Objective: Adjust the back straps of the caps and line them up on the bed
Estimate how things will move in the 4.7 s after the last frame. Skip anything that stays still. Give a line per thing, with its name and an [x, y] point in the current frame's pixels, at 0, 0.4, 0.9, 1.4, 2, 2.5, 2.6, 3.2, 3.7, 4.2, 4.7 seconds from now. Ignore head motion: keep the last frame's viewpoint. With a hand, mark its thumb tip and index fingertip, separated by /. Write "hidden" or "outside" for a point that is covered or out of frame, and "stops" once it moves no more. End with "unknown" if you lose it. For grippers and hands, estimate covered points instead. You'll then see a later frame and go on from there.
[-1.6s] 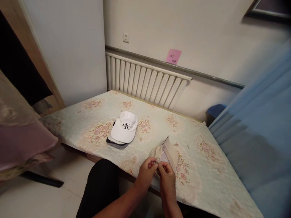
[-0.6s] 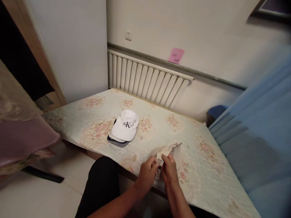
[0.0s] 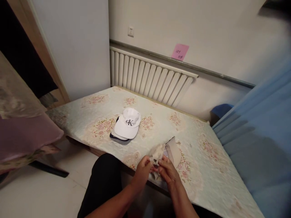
left hand: [155, 162]/[154, 163] [154, 162]/[153, 165] [153, 161]/[153, 165] [155, 163]/[153, 168] [153, 168]/[151, 168] [154, 164]/[150, 166] [154, 163]/[150, 166] [153, 161]/[152, 167] [152, 169]/[151, 170] stops
right hand: [159, 160]/[156, 153] [158, 160]/[155, 157] [157, 159]/[156, 160] [158, 161]/[157, 160] [156, 164]/[155, 162] [156, 163]/[155, 163] [156, 163]/[155, 163] [155, 163]/[155, 161] [155, 163]/[154, 161] [157, 162]/[155, 155] [154, 162]/[156, 164]

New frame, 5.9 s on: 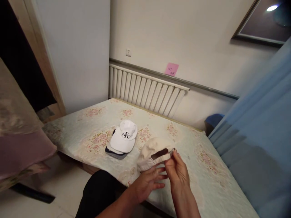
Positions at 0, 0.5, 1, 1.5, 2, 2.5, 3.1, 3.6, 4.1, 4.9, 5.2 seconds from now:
beige baseball cap: [155, 151] [161, 153] [161, 154] [161, 154] [161, 155] [161, 155] [159, 155] stops
left hand: [158, 171]/[163, 164] [146, 155]/[150, 153] [147, 152]/[153, 152] [147, 153]/[153, 151] [146, 153]/[153, 151] [149, 154]/[155, 151] [151, 155]/[157, 150] [162, 168]/[161, 166] [159, 163]/[158, 165] [160, 167]/[160, 168] [148, 156]/[152, 154]
right hand: [173, 149]/[174, 148] [173, 163]/[176, 156] [173, 163]/[176, 158] [174, 164]/[177, 159] [173, 165]/[173, 158] [174, 164]/[170, 157] [173, 164]/[167, 156] [165, 166]/[160, 163] [162, 171]/[160, 171] [162, 169]/[162, 168] [169, 164]/[167, 159]

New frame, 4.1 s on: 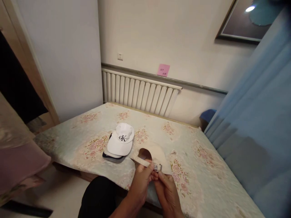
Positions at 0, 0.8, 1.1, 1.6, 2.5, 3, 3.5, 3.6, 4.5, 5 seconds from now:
beige baseball cap: [153, 156] [153, 157] [154, 155] [158, 156] [160, 155] [157, 161] [158, 160] [157, 160] [155, 158] [155, 159]
left hand: [155, 162]/[154, 164] [156, 167]/[156, 168] [144, 157]/[148, 155] [145, 157]/[147, 153] [143, 150]/[147, 144] [156, 156]/[163, 153] [147, 154]/[151, 150] [145, 154]/[148, 149] [144, 155]/[146, 148] [149, 159]/[150, 150]
right hand: [158, 170]/[156, 171] [158, 168]/[158, 168] [165, 163]/[162, 158] [169, 164]/[168, 156] [177, 164]/[178, 156] [163, 166]/[164, 157] [169, 165]/[167, 159] [170, 165]/[168, 159] [168, 163]/[168, 155] [162, 165]/[160, 157]

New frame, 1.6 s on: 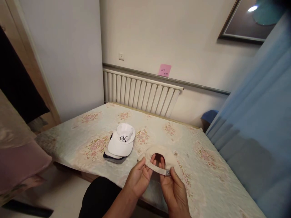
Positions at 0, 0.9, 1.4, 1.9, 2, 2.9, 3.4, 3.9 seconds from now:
left hand: [147, 158]/[148, 154] [144, 151]/[148, 145] [157, 157]/[165, 155] [148, 155]/[152, 151] [146, 155]/[150, 150] [146, 156]/[147, 149] [151, 160]/[152, 151] [139, 156]/[147, 148]
right hand: [171, 166]/[170, 158] [179, 166]/[180, 158] [165, 168]/[165, 159] [171, 167]/[169, 161] [172, 167]/[170, 160] [170, 165]/[170, 157] [164, 167]/[162, 158] [173, 165]/[173, 156]

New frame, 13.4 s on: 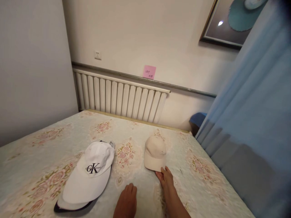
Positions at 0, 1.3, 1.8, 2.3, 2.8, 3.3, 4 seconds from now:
beige baseball cap: [155, 153] [156, 161] stops
white CK baseball cap: [91, 171] [91, 171] [92, 174] [94, 171] [104, 171] [119, 188] outside
left hand: [130, 197]/[136, 192] [123, 211]/[128, 210] [74, 195]/[68, 185] [81, 184]/[71, 180] [91, 182]/[91, 179] [106, 204]/[106, 195] outside
right hand: [161, 166]/[165, 165] outside/[153, 213] outside/[153, 215] outside/[153, 216] outside/[152, 217] outside/[153, 217] outside

